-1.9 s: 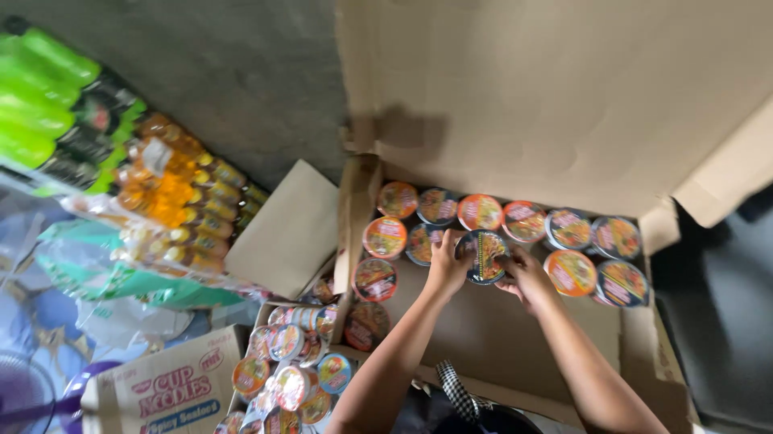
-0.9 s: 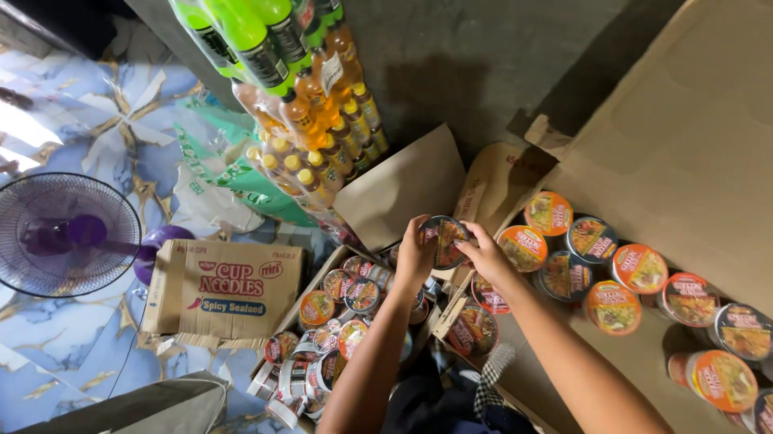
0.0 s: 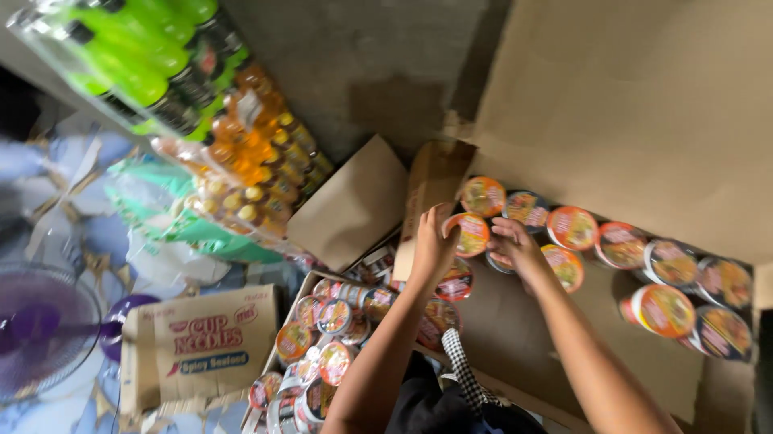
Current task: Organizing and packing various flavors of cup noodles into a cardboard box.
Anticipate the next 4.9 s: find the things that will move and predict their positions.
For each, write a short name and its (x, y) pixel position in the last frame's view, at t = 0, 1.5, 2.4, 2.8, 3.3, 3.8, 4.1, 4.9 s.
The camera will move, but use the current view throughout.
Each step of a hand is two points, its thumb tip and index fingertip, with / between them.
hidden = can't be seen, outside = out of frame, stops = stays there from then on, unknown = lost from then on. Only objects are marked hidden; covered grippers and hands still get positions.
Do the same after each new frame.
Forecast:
orange-lidded noodle cup: (662, 310) (653, 321) (559, 257) (451, 236) (377, 246) hidden hidden hidden
left hand: (455, 228)/(446, 204) (650, 330)/(626, 295) (562, 267)/(549, 229) (443, 241)/(430, 214) (367, 239)/(360, 228) (379, 231)/(371, 220) (428, 225)/(416, 209) (620, 299)/(615, 275)
right hand: (500, 237)/(496, 222) (667, 324)/(683, 315) (580, 260)/(576, 253) (474, 239)/(471, 228) (396, 245)/(393, 228) (418, 239)/(413, 227) (475, 234)/(467, 222) (687, 329)/(708, 318)

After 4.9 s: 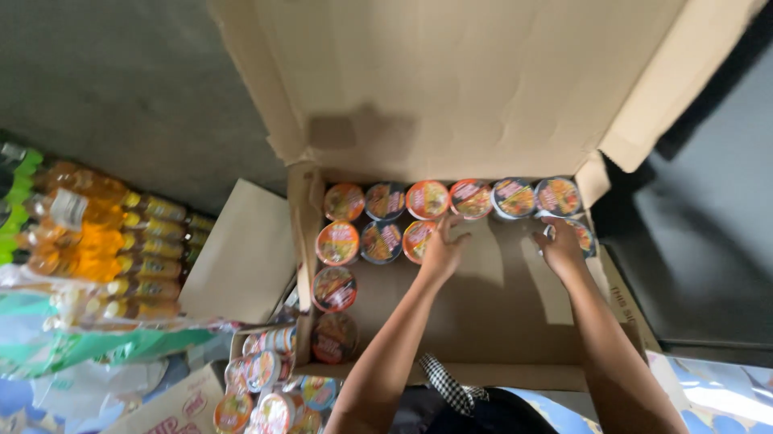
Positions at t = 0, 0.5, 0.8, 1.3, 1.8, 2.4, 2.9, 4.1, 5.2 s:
dark-lidded noodle cup: (575, 237) (548, 243) (541, 233) (547, 239) (510, 263) (410, 241) (295, 262) hidden hidden
left hand: (469, 236)/(460, 217) (523, 247)/(511, 231) (533, 251)/(516, 233) (538, 252)/(523, 235) (499, 253)/(489, 246) (398, 234)/(381, 215) (265, 266)/(260, 253) (312, 236)/(292, 220) (528, 225)/(515, 207)
right hand: (535, 234)/(545, 218) (556, 239)/(559, 224) (542, 240)/(550, 216) (539, 231)/(574, 218) (520, 242)/(522, 249) (419, 220)/(411, 226) (311, 250)/(303, 250) (344, 215)/(335, 209) (539, 200)/(537, 197)

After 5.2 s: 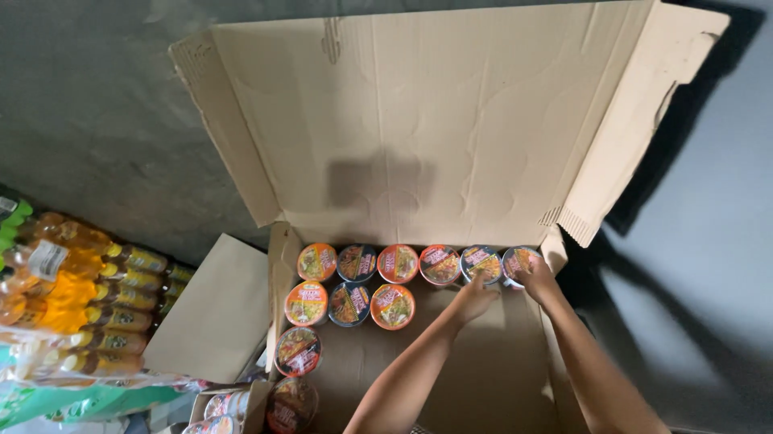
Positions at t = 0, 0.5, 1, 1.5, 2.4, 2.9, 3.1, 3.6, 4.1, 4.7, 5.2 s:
dark-lidded noodle cup: (521, 263) (518, 283) (508, 296) (500, 302) (361, 281) (243, 307) (214, 324) hidden hidden hidden hidden
left hand: (498, 293)/(487, 272) (510, 298)/(495, 289) (509, 307)/(485, 295) (501, 301)/(489, 299) (342, 299)/(327, 268) (230, 326)/(198, 311) (208, 335)/(175, 330) (221, 316)/(202, 311) (279, 274)/(264, 258) (421, 265)/(406, 247) (473, 274)/(458, 259)
right hand: (510, 267)/(509, 263) (515, 275)/(530, 257) (521, 297)/(525, 295) (511, 302)/(520, 298) (382, 277)/(386, 268) (257, 306)/(249, 287) (224, 318)/(224, 304) (239, 300)/(239, 287) (327, 269)/(320, 257) (454, 268)/(459, 259) (489, 266)/(497, 254)

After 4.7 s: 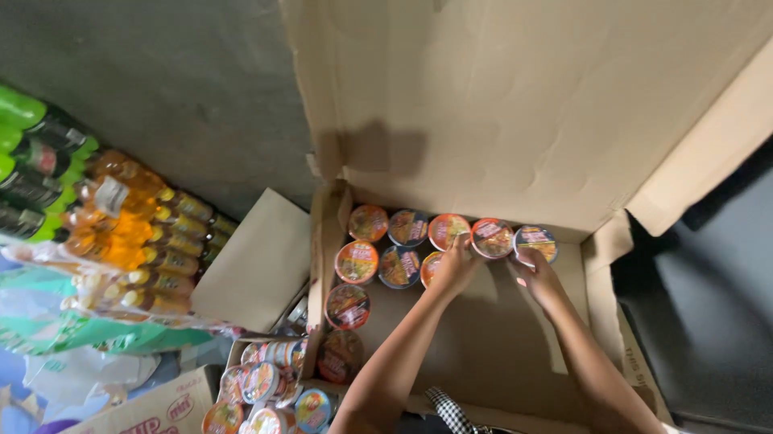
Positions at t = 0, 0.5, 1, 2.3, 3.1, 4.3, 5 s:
dark blue-lidded noodle cup: (535, 245) (536, 250) (534, 255) (393, 248) (282, 268) hidden hidden
left hand: (484, 253)/(467, 233) (533, 269)/(516, 251) (543, 268)/(535, 258) (390, 264)/(362, 234) (263, 279)/(250, 270) (413, 256)/(401, 240) (436, 268)/(406, 248)
right hand: (515, 260)/(519, 251) (547, 262)/(556, 250) (542, 252)/(547, 251) (416, 240)/(409, 235) (294, 260)/(291, 244) (459, 248)/(456, 243) (456, 259)/(458, 253)

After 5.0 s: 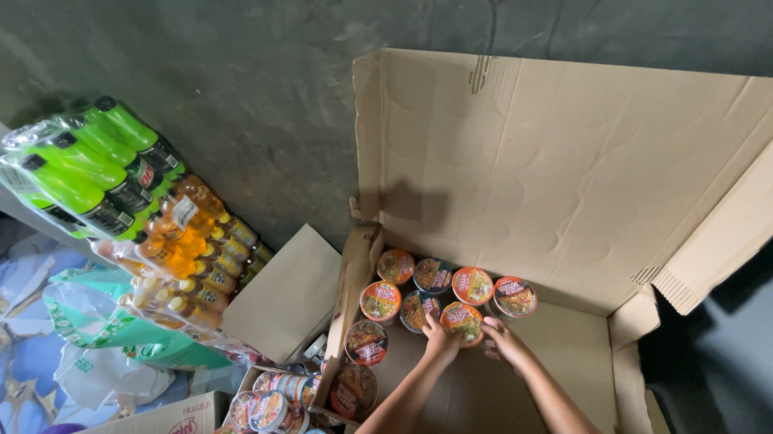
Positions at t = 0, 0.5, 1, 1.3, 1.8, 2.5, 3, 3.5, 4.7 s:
orange-lidded noodle cup: (461, 323) (469, 337) (423, 297) (362, 297) (301, 299) hidden hidden hidden hidden
red-lidded noodle cup: (515, 295) (515, 295) (515, 295) (515, 295) (515, 295) (515, 295) (515, 295) (497, 304) (489, 311)
left hand: (461, 330)/(432, 305) (461, 329)/(460, 325) (425, 310)/(407, 277) (364, 307)/(343, 279) (303, 306)/(286, 290) (344, 291)/(329, 272) (428, 298)/(413, 276) (488, 317)/(462, 293) (480, 318)/(471, 286)
right hand: (482, 324)/(484, 318) (492, 324)/(484, 322) (452, 296)/(442, 302) (389, 292)/(381, 292) (323, 289)/(319, 278) (385, 284)/(379, 277) (483, 299)/(477, 291) (512, 306)/(511, 299) (505, 309)/(496, 315)

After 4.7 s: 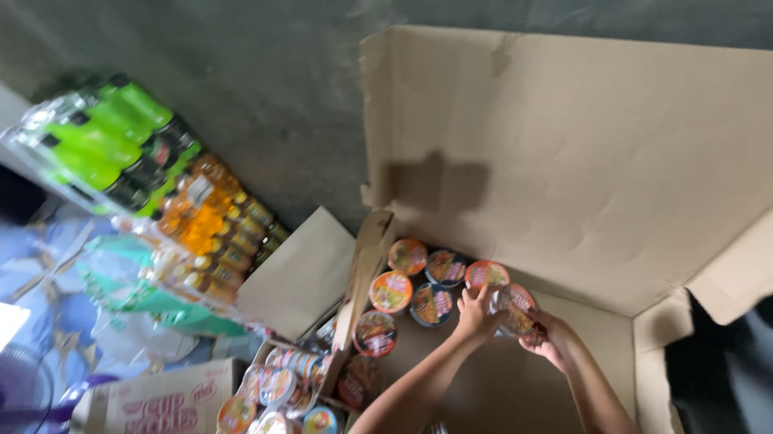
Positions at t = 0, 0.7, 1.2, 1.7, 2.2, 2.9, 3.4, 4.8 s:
red-lidded noodle cup: (513, 310) (380, 287) (343, 280) (343, 270) stops
orange-lidded noodle cup: (486, 276) (486, 276) (486, 276) (486, 276) (486, 276) (482, 277) (477, 279) (465, 294)
left hand: (505, 317)/(498, 284) (349, 303)/(334, 271) (306, 291)/(288, 277) (340, 276)/(327, 260) (412, 275)/(398, 252) (482, 294)/(464, 278) (484, 294)/(464, 273) (476, 307)/(462, 266)
right hand: (532, 310)/(522, 315) (369, 283)/(363, 280) (327, 277)/(331, 262) (372, 262)/(374, 249) (466, 268)/(472, 252) (506, 288)/(514, 280) (488, 290)/(501, 276) (485, 286)/(470, 283)

